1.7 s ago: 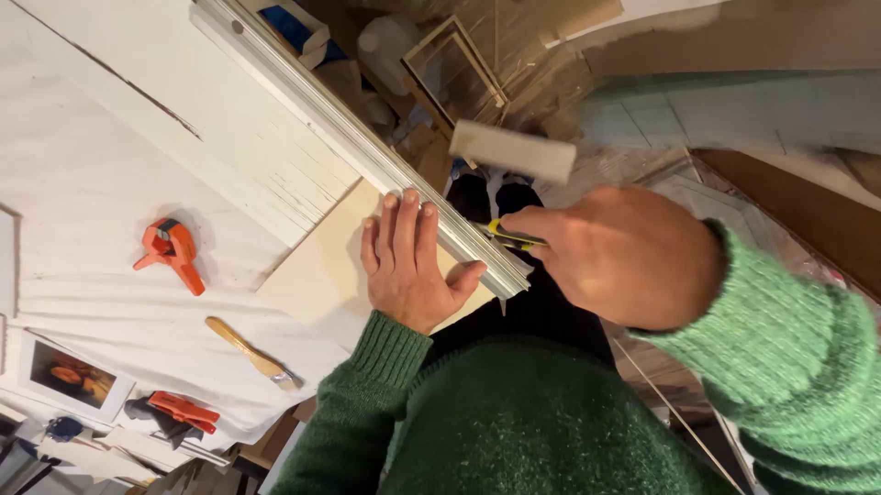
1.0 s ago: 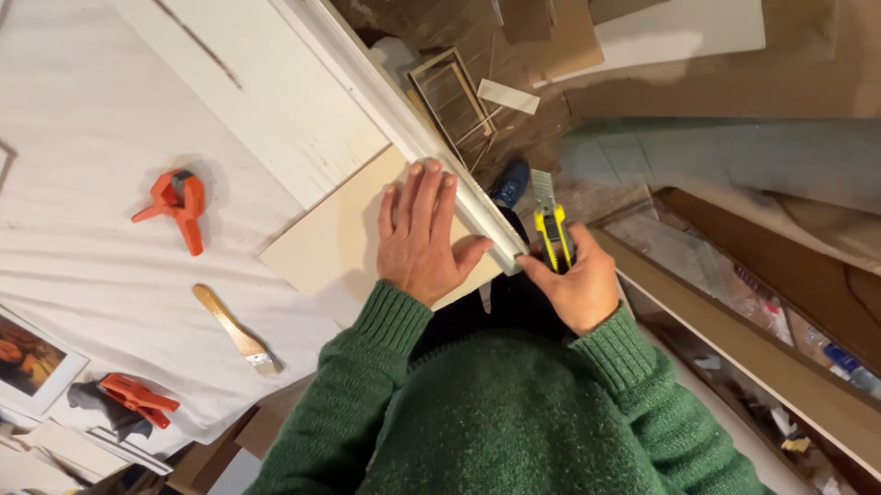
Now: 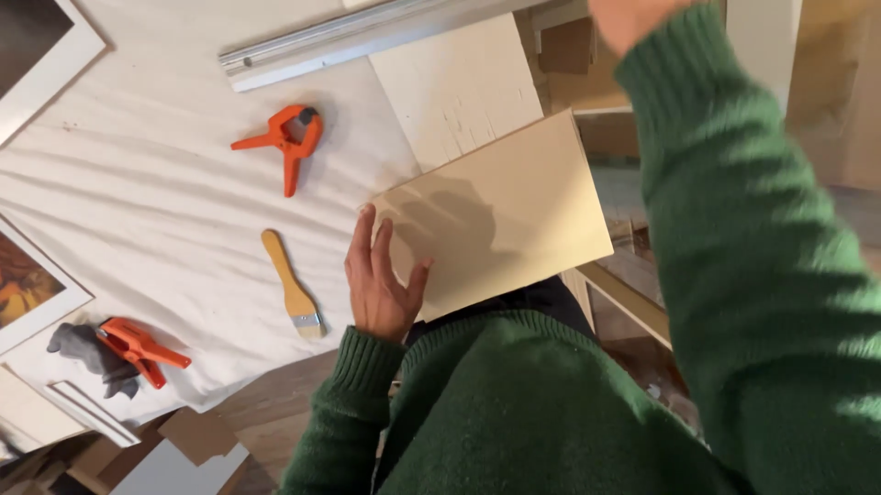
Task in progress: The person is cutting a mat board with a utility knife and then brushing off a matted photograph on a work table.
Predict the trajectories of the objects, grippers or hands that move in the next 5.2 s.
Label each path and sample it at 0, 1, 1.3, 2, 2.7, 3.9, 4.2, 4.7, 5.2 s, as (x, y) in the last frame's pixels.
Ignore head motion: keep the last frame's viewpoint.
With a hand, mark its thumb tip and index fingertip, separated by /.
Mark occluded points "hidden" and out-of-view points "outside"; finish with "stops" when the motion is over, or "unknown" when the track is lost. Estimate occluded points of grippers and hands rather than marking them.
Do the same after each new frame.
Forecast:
yellow and black utility knife: (638, 100) (451, 73) stops
long metal ruler: (392, 25) (391, 84) stops
cream sheet: (489, 217) (508, 203) (504, 225) (517, 354) (514, 347) (496, 368) (541, 197) (478, 286) (466, 235)
dark photograph mounted on brown board: hidden hidden hidden (506, 205) (506, 216) (520, 238) (527, 245) hidden hidden
left hand: (425, 261)/(385, 220) (513, 289)/(485, 242) (533, 278)/(534, 256) (473, 291)/(468, 266) (469, 284)/(466, 254) (484, 313)/(477, 288) (483, 331)/(481, 313) (498, 358)/(509, 335) (500, 344)/(490, 317)
right hand: (565, 76)/(574, 52) (602, 195)/(618, 168) (594, 205)/(618, 165) (637, 247)/(616, 198) (610, 237)/(611, 198) (699, 192)/(711, 198) (688, 192)/(681, 166) (605, 255)/(591, 217) (565, 206)/(551, 168)

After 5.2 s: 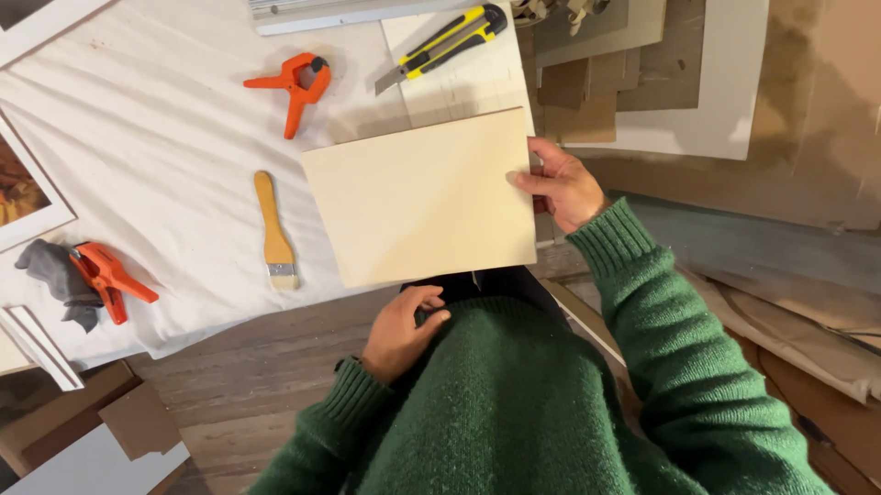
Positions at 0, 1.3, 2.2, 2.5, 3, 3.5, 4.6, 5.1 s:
cream sheet: (424, 198) (438, 174) (435, 154) (421, 149) (336, 208) (261, 257) (142, 249) (173, 236)
left hand: (444, 315)/(438, 291) (360, 161)/(380, 123) (369, 213)/(386, 191) (374, 227)/(387, 204) (376, 238)/(371, 198) (331, 245)/(318, 208) (172, 317)/(163, 306) (148, 311)/(134, 304)
right hand: (517, 179)/(509, 146) (452, 279)/(445, 267) (543, 192)/(553, 192) (491, 220)/(504, 220) (372, 306)/(384, 297) (309, 366)/(329, 360) (151, 227)/(149, 202) (383, 278)/(387, 271)

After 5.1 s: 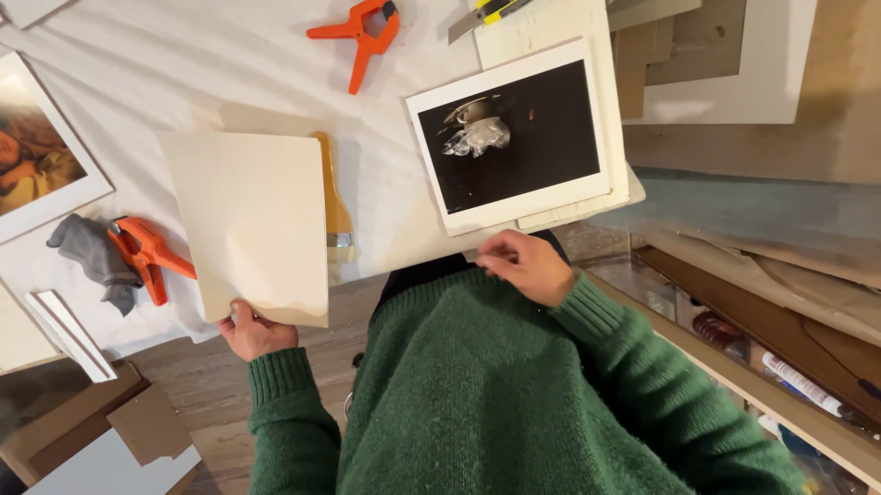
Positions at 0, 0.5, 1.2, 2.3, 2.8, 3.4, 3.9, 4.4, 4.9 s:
cream sheet: (255, 227) (409, 160) (537, 160) (522, 168) (461, 71) (433, 156) (445, 232) (531, 239) (537, 200)
dark photograph mounted on brown board: (509, 135) (509, 135) (509, 135) (509, 135) (509, 135) (498, 158) (491, 144) stops
left hand: (235, 303)/(220, 296) (295, 193)/(284, 179) (427, 152)/(425, 144) (441, 160)/(434, 110) (433, 52)/(444, 41) (399, 132)/(403, 128) (406, 213)/(407, 209) (418, 178)/(414, 161) (487, 141)/(487, 111)
right hand: (485, 264)/(483, 257) (524, 268)/(513, 231) (600, 214)/(588, 210) (589, 207)/(575, 198) (555, 245)/(548, 227) (584, 212)/(589, 195) (615, 112)/(610, 101) (631, 218)/(629, 219) (561, 271)/(556, 262)

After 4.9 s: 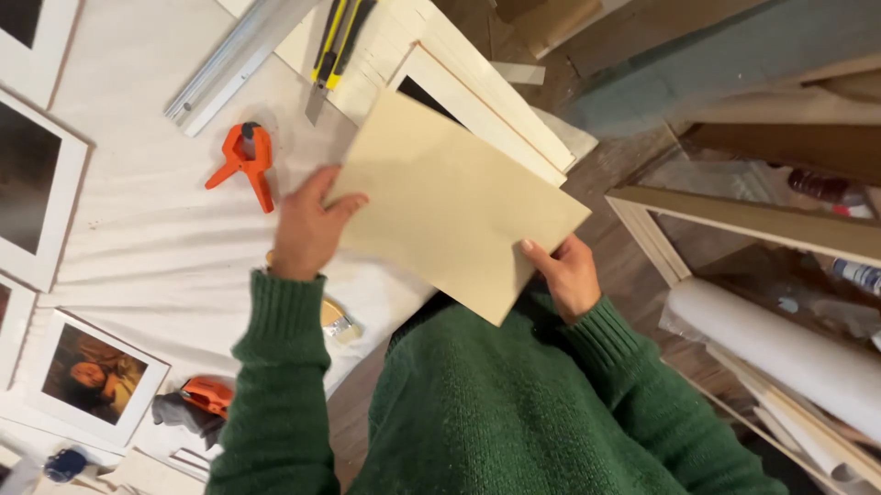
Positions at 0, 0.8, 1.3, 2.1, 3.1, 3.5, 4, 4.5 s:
yellow and black utility knife: (339, 39) (339, 39) (339, 39) (339, 39) (272, 79) (273, 93) stops
cream sheet: (454, 203) (448, 170) (453, 166) (454, 168) (442, 169) stops
left hand: (361, 198)/(348, 173) (359, 155)/(348, 120) (358, 153)/(346, 106) (356, 155)/(340, 108) (281, 125)/(263, 82) (320, 188)/(292, 168) (326, 188)/(310, 171) (326, 187)/(308, 171)
right hand: (529, 244)/(526, 233) (549, 226)/(548, 229) (574, 194)/(570, 199) stops

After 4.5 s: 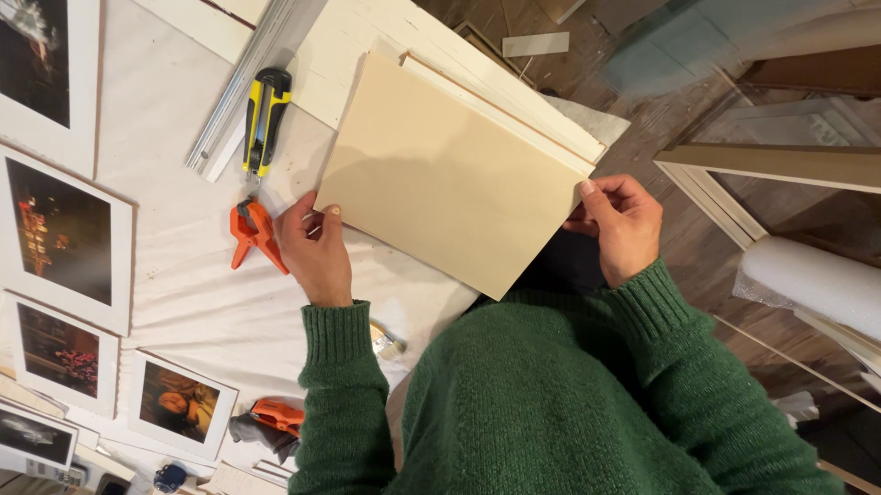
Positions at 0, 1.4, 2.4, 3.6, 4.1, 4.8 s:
cream sheet: (446, 175) (446, 172) (443, 175) (436, 167) (433, 165) (429, 163)
left hand: (333, 208)/(315, 194) (315, 200)/(312, 196) (316, 210)/(302, 203) (396, 239)/(395, 233) (387, 239)/(391, 232) (311, 199)/(319, 200)
right hand: (589, 186)/(585, 190) (580, 190)/(580, 192) (580, 189)/(579, 193) (578, 190)/(576, 193) (570, 190)/(574, 194) (570, 190)/(573, 193)

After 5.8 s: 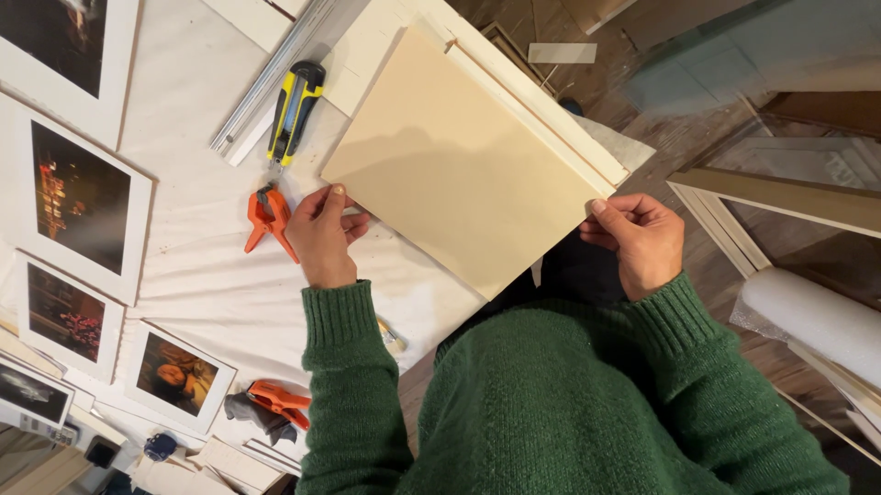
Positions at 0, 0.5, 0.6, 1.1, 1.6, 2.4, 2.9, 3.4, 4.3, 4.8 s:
left hand: (337, 186)/(343, 189) (426, 34)/(454, 30) (443, 12)/(464, 24) (453, 14)/(469, 31) (383, 81)/(365, 81) (388, 85)/(370, 86) (388, 84)/(372, 86) (388, 85)/(372, 87) (447, 177)/(432, 157) (490, 224)/(477, 191)
right hand: (600, 204)/(600, 208) (602, 204)/(604, 207) (602, 205)/(604, 209) (599, 204)/(599, 207) (596, 205)/(597, 211) (596, 207)/(597, 212) (597, 207)/(598, 213) (598, 206)/(599, 212) (698, 121)/(697, 127) unknown

